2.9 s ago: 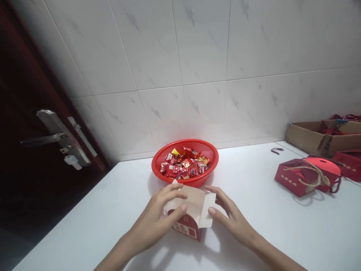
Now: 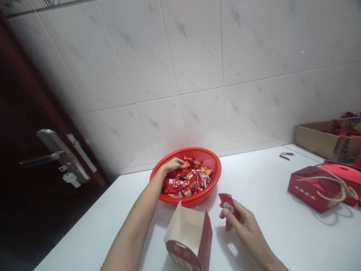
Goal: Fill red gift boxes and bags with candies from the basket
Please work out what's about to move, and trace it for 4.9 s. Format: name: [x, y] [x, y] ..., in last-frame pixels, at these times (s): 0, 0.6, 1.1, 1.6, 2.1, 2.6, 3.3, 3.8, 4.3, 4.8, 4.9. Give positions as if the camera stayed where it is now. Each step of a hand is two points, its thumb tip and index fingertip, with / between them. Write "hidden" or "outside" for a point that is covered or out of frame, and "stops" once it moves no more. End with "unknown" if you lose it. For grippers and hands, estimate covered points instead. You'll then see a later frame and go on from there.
bunch of red wrapped candies: [227, 205] [227, 205] [227, 206] [227, 205] [229, 203] [230, 193] [231, 200] [229, 203] [231, 199] [229, 207] [231, 209]
left hand: [187, 169]/[186, 168] [187, 167]/[189, 163] [181, 168]/[184, 170] [190, 166]/[189, 164] [189, 163]/[187, 163] [228, 186]/[224, 186] [190, 174]/[190, 172] [203, 163]/[205, 162] [230, 190]/[234, 186] [231, 196]/[234, 181] [217, 178]/[220, 169]
right hand: [223, 206]/[220, 213] [223, 206]/[221, 212] [222, 207]/[221, 213] [223, 206]/[220, 211] [225, 202]/[221, 208] [232, 196]/[221, 198] [231, 198]/[225, 209] [229, 200]/[224, 212] [232, 197]/[225, 202] [231, 197]/[227, 209] [232, 197]/[229, 211]

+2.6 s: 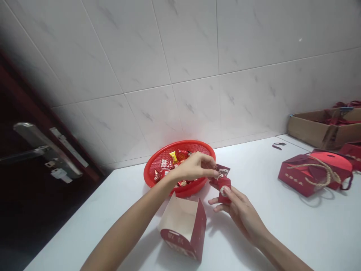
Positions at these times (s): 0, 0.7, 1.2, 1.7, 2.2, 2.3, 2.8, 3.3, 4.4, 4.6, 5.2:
bunch of red wrapped candies: [222, 183] [224, 189] [221, 192] [223, 188] [222, 196] stops
left hand: [221, 176]/[217, 176] [184, 166]/[184, 164] [196, 155]/[198, 153] [222, 180]/[227, 176] [223, 185]/[227, 171] [210, 169]/[213, 160] [171, 187]/[176, 171] [177, 162]/[177, 154] [175, 170]/[178, 167] [176, 171]/[179, 167] [178, 176]/[176, 173]
right hand: [224, 185]/[214, 187] [224, 187]/[218, 198] [222, 189]/[216, 200] [225, 186]/[217, 191] [224, 186]/[220, 198] stops

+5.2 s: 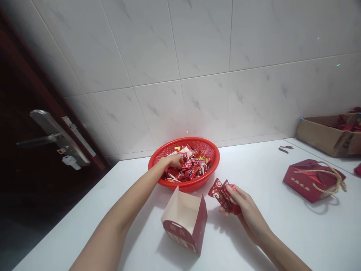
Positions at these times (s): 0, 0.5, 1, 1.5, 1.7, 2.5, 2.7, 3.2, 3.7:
red paper gift box: [185, 221] [185, 221] [185, 221] [186, 230] [184, 235] [184, 238] [186, 239] [188, 235] [186, 235]
bunch of red wrapped candies: [224, 196] [226, 195] [226, 196] [191, 193] [177, 213] [187, 238] [187, 238] hidden hidden
orange-red wrapped candy: [183, 160] [184, 152] [187, 229] [187, 229] [187, 229] hidden hidden hidden hidden
left hand: [181, 171]/[180, 168] [189, 157]/[183, 159] [180, 198]/[187, 196] [179, 219]/[173, 225] [174, 248]/[177, 223] [174, 251]/[182, 211] [178, 253]/[188, 202] [186, 238]/[196, 226] [183, 222]/[180, 212]
right hand: [226, 184]/[222, 196] [228, 183]/[222, 192] [226, 187]/[224, 195] [193, 193]/[189, 188] [182, 213]/[180, 220] [199, 225]/[186, 212] [199, 219]/[193, 195] [198, 212]/[198, 193] [198, 219]/[197, 214]

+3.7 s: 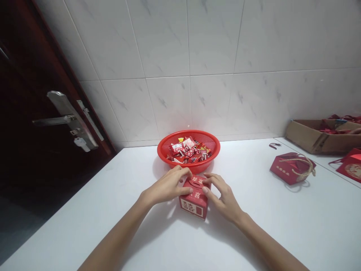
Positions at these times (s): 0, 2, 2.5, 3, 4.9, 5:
red paper gift box: [195, 197] [298, 167] stops
red paper gift box: hidden hidden hidden [64, 213] [198, 195] [198, 195]
right hand: [204, 187]/[202, 186] [266, 170]/[266, 154] [239, 189]/[231, 179] [226, 194]/[219, 183] [225, 184]/[221, 174] [226, 183]/[222, 174]

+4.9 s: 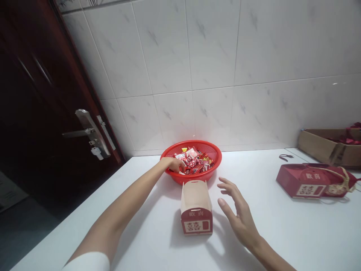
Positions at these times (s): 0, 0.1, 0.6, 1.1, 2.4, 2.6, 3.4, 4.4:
bunch of white and red wrapped candies: hidden hidden [185, 151] [194, 151] [196, 150] [198, 151] [205, 151] [205, 152]
left hand: [180, 171]/[185, 168] [181, 172]/[183, 169] [192, 157]/[189, 158] [198, 159]/[199, 157] [193, 156]/[191, 150] [192, 153]/[193, 150] [185, 173]/[183, 169] [182, 156]/[184, 155]
right hand: [221, 198]/[217, 187] [222, 197]/[218, 187] [223, 187]/[220, 181] [197, 154]/[199, 153] [199, 156]/[202, 146] [199, 156]/[202, 147] [202, 145]/[205, 149] [203, 146]/[206, 152]

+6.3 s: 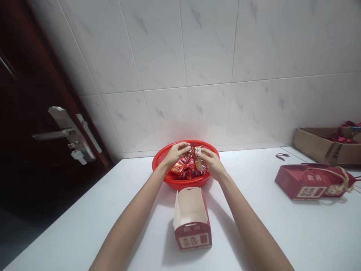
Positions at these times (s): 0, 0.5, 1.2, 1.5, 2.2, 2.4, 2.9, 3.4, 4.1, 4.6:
left hand: [192, 147]/[191, 147] [183, 170]/[185, 169] [182, 177]/[186, 168] [179, 168]/[184, 167] [183, 161]/[188, 159] [184, 159]/[187, 161] [186, 155]/[184, 157] [185, 165]/[187, 167] [184, 160]/[183, 159] [189, 180]/[194, 172]
right hand: [196, 152]/[195, 152] [203, 148]/[204, 150] stops

